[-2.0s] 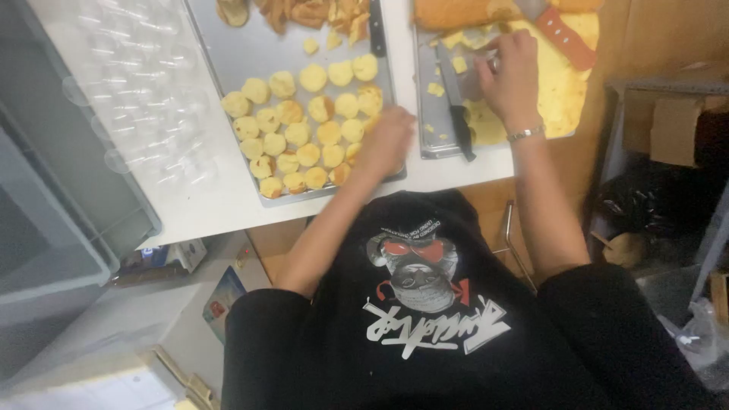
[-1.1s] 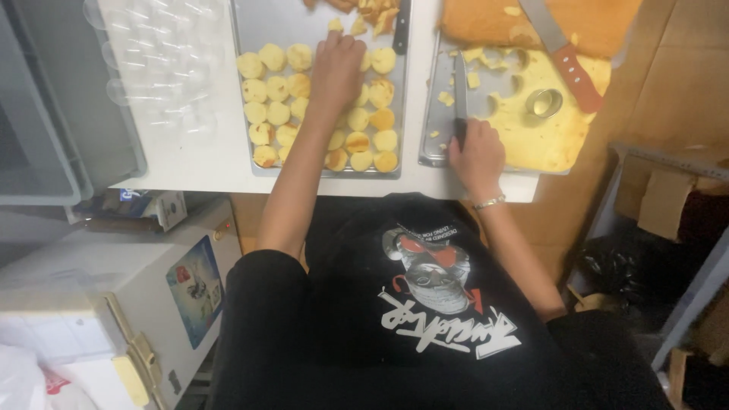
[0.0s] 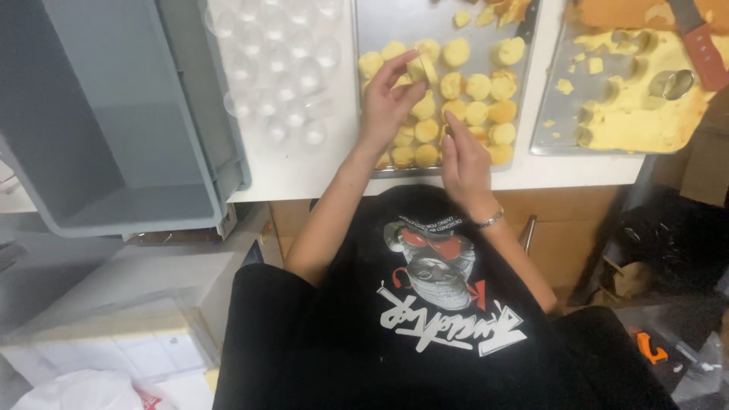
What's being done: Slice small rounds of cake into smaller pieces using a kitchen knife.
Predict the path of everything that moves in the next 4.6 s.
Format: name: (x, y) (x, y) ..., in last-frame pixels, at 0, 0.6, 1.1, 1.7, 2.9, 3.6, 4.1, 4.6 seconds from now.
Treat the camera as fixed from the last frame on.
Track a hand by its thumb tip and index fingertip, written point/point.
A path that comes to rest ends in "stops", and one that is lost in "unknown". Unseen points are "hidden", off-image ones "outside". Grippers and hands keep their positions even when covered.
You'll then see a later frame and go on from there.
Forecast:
black-handled kitchen knife: (441, 109) (435, 105) (432, 104) (431, 105) (430, 97) (425, 90) (426, 69) (484, 82)
yellow cake round: (420, 68) (413, 65) (410, 63) (412, 62) (414, 58) (408, 53) (399, 23) (399, 17)
left hand: (423, 87)/(416, 53) (415, 82)/(407, 50) (414, 78)/(405, 47) (414, 80)/(406, 49) (414, 70)/(408, 45) (407, 63)/(402, 41) (394, 20)/(396, 10) (405, 25)/outside
right hand: (448, 138)/(449, 112) (440, 134)/(442, 108) (439, 132)/(440, 106) (439, 132)/(440, 107) (436, 122)/(437, 95) (428, 111)/(428, 88) (429, 84)/(427, 71) (484, 100)/(472, 103)

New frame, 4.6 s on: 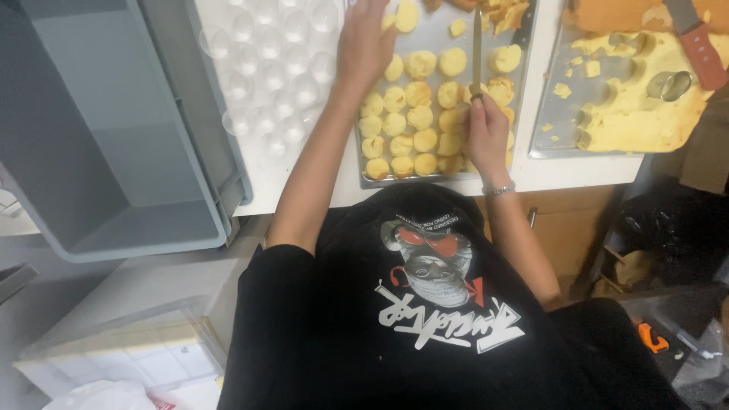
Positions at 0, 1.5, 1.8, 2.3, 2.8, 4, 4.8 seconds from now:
black-handled kitchen knife: (476, 82) (431, 106) (430, 104) (423, 101) (419, 91) (482, 97) (437, 107)
yellow cake round: (390, 19) (369, 23) (369, 23) (369, 23) (369, 23) hidden hidden
yellow cake round: (421, 64) (404, 61) (405, 62) (398, 57) (401, 62) (378, 27) (374, 29)
yellow cake round: (393, 68) (393, 68) (393, 68) (393, 68) (393, 68) (393, 68) (413, 55)
left hand: (395, 28)/outside (406, 75)/(403, 44) (407, 74)/(405, 45) (399, 66)/(396, 43) (404, 71)/(399, 46) (389, 29)/(380, 4) (414, 74)/(407, 45)
right hand: (477, 102)/(464, 104) (439, 136)/(438, 111) (439, 135)/(438, 109) (430, 129)/(429, 103) (423, 112)/(423, 88) (483, 116)/(474, 108) (443, 130)/(443, 108)

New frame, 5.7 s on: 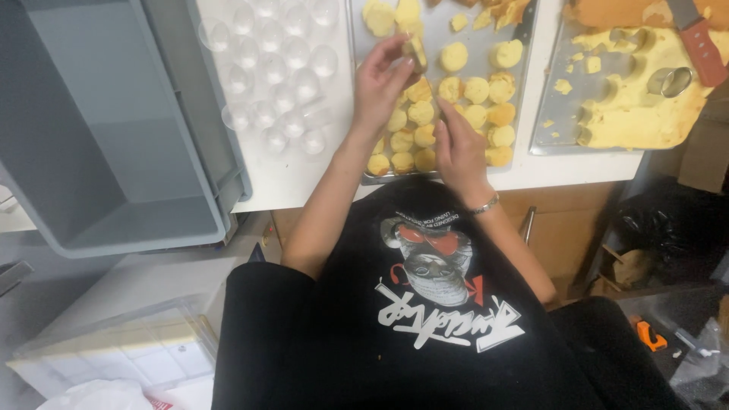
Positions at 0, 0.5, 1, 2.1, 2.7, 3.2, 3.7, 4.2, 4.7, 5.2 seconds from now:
black-handled kitchen knife: (433, 97) (428, 91) (424, 84) (425, 96) (428, 99) (420, 91) (421, 92) (479, 94) (490, 99) (454, 95)
yellow cake round: hidden hidden hidden (404, 55) (405, 54) (402, 56) (408, 61) (405, 62) (391, 48) (391, 48)
yellow cake round: (453, 57) (453, 57) (453, 57) (453, 57) (453, 57) (453, 57) (453, 57) (453, 57) (460, 45) (436, 45)
left hand: (410, 61)/(407, 37) (402, 58)/(399, 32) (400, 54)/(399, 35) (403, 71)/(399, 41) (403, 65)/(399, 39) (400, 64)/(397, 40) (403, 68)/(402, 49) (409, 61)/(407, 34) (459, 64)/(461, 33) (438, 63)/(431, 28)
right hand: (441, 124)/(440, 99) (436, 118)/(435, 93) (429, 105)/(429, 84) (432, 124)/(431, 100) (435, 127)/(433, 101) (426, 114)/(426, 90) (426, 109)/(426, 89) (479, 116)/(477, 97) (489, 123)/(490, 105) (459, 121)/(459, 98)

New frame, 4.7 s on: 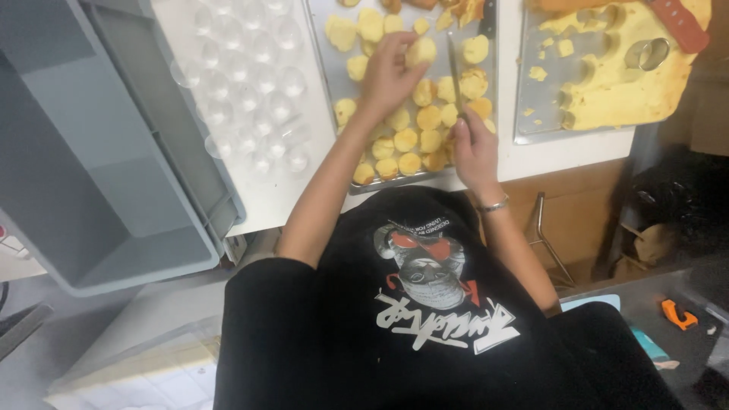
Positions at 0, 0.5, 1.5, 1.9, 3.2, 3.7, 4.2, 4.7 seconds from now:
black-handled kitchen knife: (458, 100) (416, 102) (413, 100) (413, 99) (501, 109) (468, 102) (421, 97) (408, 84)
yellow cake round: (421, 51) (393, 56) (394, 59) (391, 59) (382, 52) (382, 52) hidden hidden
yellow cake round: (475, 49) (475, 49) (475, 49) (475, 49) (475, 49) (442, 45) (398, 55) (400, 62)
left hand: (424, 69)/(421, 39) (399, 73)/(387, 40) (396, 72)/(387, 45) (392, 71)/(384, 45) (431, 50)/(447, 33) (447, 60)/(435, 24) (399, 69)/(391, 38) (400, 75)/(395, 47)
right hand: (460, 123)/(460, 105) (425, 127)/(422, 105) (419, 120)/(417, 98) (418, 123)/(416, 101) (499, 131)/(497, 114) (471, 127)/(472, 106) (429, 128)/(428, 101) (417, 111)/(416, 86)

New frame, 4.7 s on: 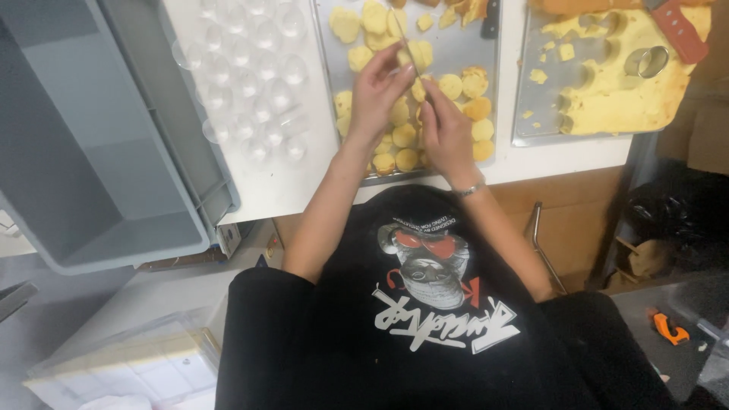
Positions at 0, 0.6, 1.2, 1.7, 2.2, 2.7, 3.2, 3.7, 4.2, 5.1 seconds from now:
black-handled kitchen knife: (418, 77) (421, 81) (447, 81) (468, 87) (421, 93) (417, 97) (412, 91) (407, 92) (406, 94) (429, 85)
yellow cake round: (410, 56) (400, 47) (395, 54) hidden hidden hidden hidden hidden hidden hidden
browned yellow cake round: (401, 92) (401, 92) (401, 92) (399, 78) (397, 58) (393, 50) (392, 51) (390, 54) (388, 58) (351, 44)
left hand: (409, 69)/(405, 41) (396, 59)/(391, 38) (394, 68)/(392, 43) (395, 87)/(403, 79) (404, 73)/(392, 42) (392, 62)/(383, 37) (392, 65)/(384, 44) (391, 68)/(385, 46) (390, 71)/(385, 58) (383, 101)/(365, 81)
right hand: (425, 106)/(425, 80) (425, 105)/(425, 81) (451, 104)/(451, 86) (470, 114)/(474, 97) (430, 122)/(427, 101) (428, 126)/(424, 102) (419, 114)/(418, 91) (415, 113)/(414, 90) (411, 111)/(410, 91) (431, 108)/(429, 92)

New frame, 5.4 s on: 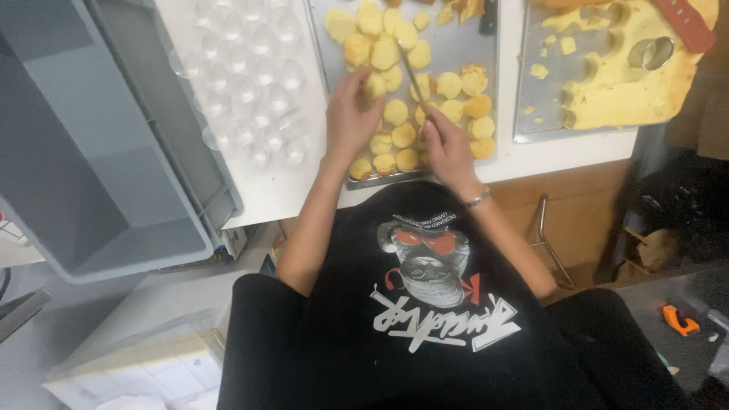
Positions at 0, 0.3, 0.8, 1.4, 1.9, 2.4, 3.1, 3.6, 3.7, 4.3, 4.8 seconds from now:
black-handled kitchen knife: (420, 100) (410, 108) (413, 106) (411, 105) (406, 94) (455, 94) (408, 109) (406, 104) (404, 102) (402, 102) (460, 93)
yellow cake round: (374, 84) (387, 71) (387, 63) (386, 60) (385, 59) (382, 56) hidden hidden hidden hidden hidden
yellow cake round: hidden hidden hidden hidden hidden (348, 106) (383, 75) (392, 76) (391, 75) (384, 70) (388, 68)
left hand: (385, 97)/(371, 70) (387, 87)/(379, 60) (384, 75)/(379, 50) (382, 73)/(377, 50) (381, 75)/(376, 54) (359, 117)/(345, 99) (385, 89)/(377, 59) (391, 87)/(384, 60) (392, 86)/(384, 62) (384, 84)/(378, 63) (403, 79)/(398, 51)
right hand: (427, 124)/(426, 106) (418, 133)/(416, 110) (424, 136)/(422, 112) (417, 129)/(417, 106) (412, 114)/(411, 97) (454, 115)/(452, 100) (416, 136)/(413, 113) (414, 125)/(411, 102) (412, 122)/(410, 97) (409, 121)/(407, 98) (461, 120)/(464, 105)

